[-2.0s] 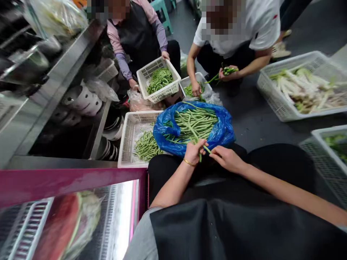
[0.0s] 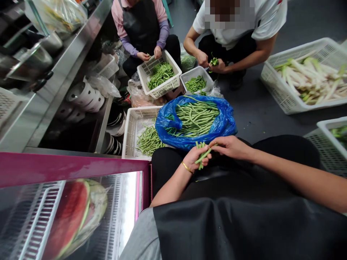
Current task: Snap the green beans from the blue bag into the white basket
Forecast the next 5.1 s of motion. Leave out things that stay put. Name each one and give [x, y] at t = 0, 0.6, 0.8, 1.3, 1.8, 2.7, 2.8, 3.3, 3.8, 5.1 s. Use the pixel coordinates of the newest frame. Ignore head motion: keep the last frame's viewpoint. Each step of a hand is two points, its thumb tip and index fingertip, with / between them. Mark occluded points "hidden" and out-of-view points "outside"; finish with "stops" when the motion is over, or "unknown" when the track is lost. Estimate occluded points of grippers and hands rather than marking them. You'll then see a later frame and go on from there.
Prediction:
bunch of snapped green bean pieces: [201, 155] [204, 152] [189, 145] [191, 147] [201, 152] [200, 154] [201, 154] [190, 147] [196, 142] [197, 146]
long green bean: hidden hidden hidden [196, 125] [212, 138] [206, 149] [213, 153] hidden hidden hidden
long green bean: hidden hidden hidden hidden hidden hidden hidden [194, 123] [200, 133] [211, 144]
left hand: [211, 147]/[210, 151] [208, 146]/[208, 147] [191, 141]/[191, 140] [194, 136]/[197, 138] [212, 147]/[212, 148] [210, 154]/[211, 152] [210, 153]/[212, 152] [197, 142]/[194, 145] [203, 133]/[203, 132] [198, 137]/[198, 141]
right hand: [212, 150]/[211, 152] [208, 139]/[217, 147] [212, 144]/[213, 141] [201, 129]/[206, 134] [212, 151]/[210, 150] [206, 148]/[216, 154] [213, 136]/[218, 146] [196, 124]/[200, 125] [204, 140]/[210, 147] [216, 149]/[217, 148]

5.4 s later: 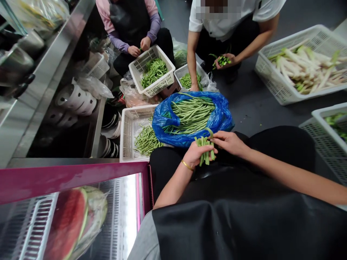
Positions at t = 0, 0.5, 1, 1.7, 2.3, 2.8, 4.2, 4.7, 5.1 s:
bunch of snapped green bean pieces: [205, 149] [196, 144] [204, 148] [190, 143] [193, 147] hidden hidden hidden hidden
long green bean: [210, 134] [215, 141] hidden hidden hidden hidden hidden hidden hidden
long green bean: hidden hidden hidden hidden hidden hidden [201, 140] [193, 136] [189, 131]
left hand: [214, 147]/[212, 146] [208, 144]/[206, 138] [213, 146]/[208, 147] [192, 140]/[193, 137] [200, 144]/[202, 139] unknown
right hand: [211, 140]/[212, 142] [210, 152]/[216, 155] [215, 145]/[220, 149] [213, 126]/[211, 126] [204, 115]/[205, 113] [204, 118]/[204, 115] [221, 147]/[219, 152] [192, 132]/[197, 133] [185, 138]/[189, 139]

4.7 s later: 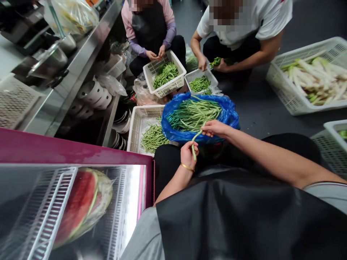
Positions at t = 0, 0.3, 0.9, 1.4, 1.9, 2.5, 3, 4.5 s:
bunch of snapped green bean pieces: hidden [175, 141] [192, 144] [193, 146] [194, 140] [200, 133] [203, 128] [197, 143]
long green bean: [198, 134] [194, 129] [202, 142] [199, 142] [199, 138] [210, 129] hidden hidden
left hand: [194, 143]/[197, 147] [171, 134]/[172, 137] [200, 141]/[199, 145] [201, 145]/[203, 143] [199, 141]/[201, 140] [209, 123]/[203, 126] [211, 131]/[206, 133] [203, 134]/[206, 135]
right hand: [197, 130]/[202, 132] [190, 135]/[194, 137] [197, 144]/[202, 146] [203, 138]/[200, 137] [199, 133]/[201, 136] [212, 129]/[214, 130] [205, 118]/[211, 124] [197, 115]/[198, 118]

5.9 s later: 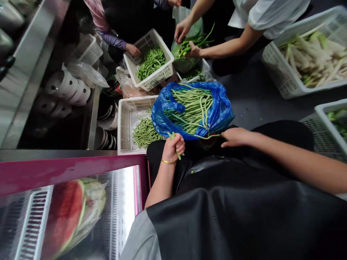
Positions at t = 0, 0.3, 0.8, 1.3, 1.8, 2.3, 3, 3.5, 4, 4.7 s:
bunch of snapped green bean pieces: [175, 144] [195, 154] [201, 146] [194, 135] [190, 140] [197, 149] [199, 147] [205, 154] [190, 138] [196, 143]
long green bean: [207, 137] [205, 138] [215, 147] [210, 129] [201, 131] [206, 139] [206, 136] hidden hidden hidden
left hand: [180, 134]/[181, 140] [208, 149]/[207, 153] [210, 137]/[209, 135] [202, 123]/[201, 122] [195, 131]/[197, 128] [206, 140]/[207, 143] [203, 132]/[201, 138] [220, 150]/[213, 150] [198, 130]/[194, 132] [201, 133]/[203, 131]
right hand: [221, 145]/[221, 139] [212, 141]/[213, 136] [208, 147]/[215, 150] [216, 136]/[223, 143] [234, 123]/[237, 134] [207, 129]/[208, 131] [202, 142]/[203, 143] [211, 140]/[216, 143] [203, 130]/[206, 127] [204, 117]/[205, 118]

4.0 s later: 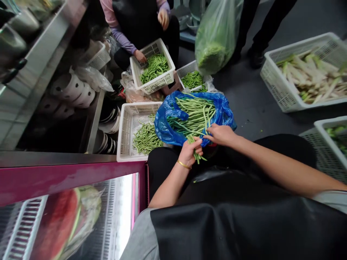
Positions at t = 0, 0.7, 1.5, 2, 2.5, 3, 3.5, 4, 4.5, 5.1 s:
bunch of snapped green bean pieces: [195, 148] [200, 153] [200, 151] [201, 154] [199, 159] [200, 157] [191, 156] [203, 148] [200, 152] [204, 161]
long green bean: [194, 133] [196, 134] [218, 142] [213, 143] [214, 149] [209, 149] hidden hidden hidden hidden
long green bean: hidden hidden hidden hidden hidden hidden hidden [207, 131] [199, 131] [221, 143]
left hand: [203, 140]/[199, 142] [206, 143]/[208, 140] [200, 137]/[200, 142] [212, 146]/[205, 146] [210, 155]/[207, 156] [207, 148]/[204, 149] [198, 150]/[195, 148] [206, 133]/[208, 136] [207, 141]/[204, 143] [210, 155]/[209, 155]
right hand: [207, 140]/[210, 137] [210, 127]/[209, 128] [212, 150]/[212, 152] [207, 149]/[212, 150] [221, 140]/[229, 147] [209, 151]/[206, 150] [198, 140]/[194, 138] [214, 139]/[216, 140] [218, 151]/[223, 157] [215, 133]/[218, 136]

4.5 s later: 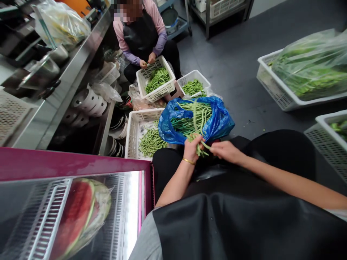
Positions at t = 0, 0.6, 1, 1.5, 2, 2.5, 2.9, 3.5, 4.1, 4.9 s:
bunch of snapped green bean pieces: [198, 146] [201, 152] [202, 149] [201, 149] [203, 150] [190, 146] [200, 144] [201, 153] [202, 152] [202, 150]
long green bean: [196, 128] [215, 136] [209, 136] hidden hidden hidden hidden hidden hidden hidden
long green bean: hidden hidden hidden hidden hidden [201, 123] [198, 132] [213, 128] [213, 136] [210, 148]
left hand: [204, 135]/[201, 138] [205, 145]/[205, 147] [208, 140]/[205, 140] [205, 139]/[203, 141] [212, 152]/[208, 146] [193, 139]/[192, 137] [206, 136]/[203, 138] [208, 147]/[207, 144] [205, 140]/[203, 143] [207, 145]/[201, 143]
right hand: [214, 144]/[220, 150] [209, 127]/[213, 131] [201, 133]/[203, 136] [204, 143]/[204, 144] [211, 136]/[218, 148] [199, 129]/[203, 129] [207, 147]/[212, 150] [213, 134]/[212, 139] [202, 143]/[207, 146] [204, 159]/[212, 161]

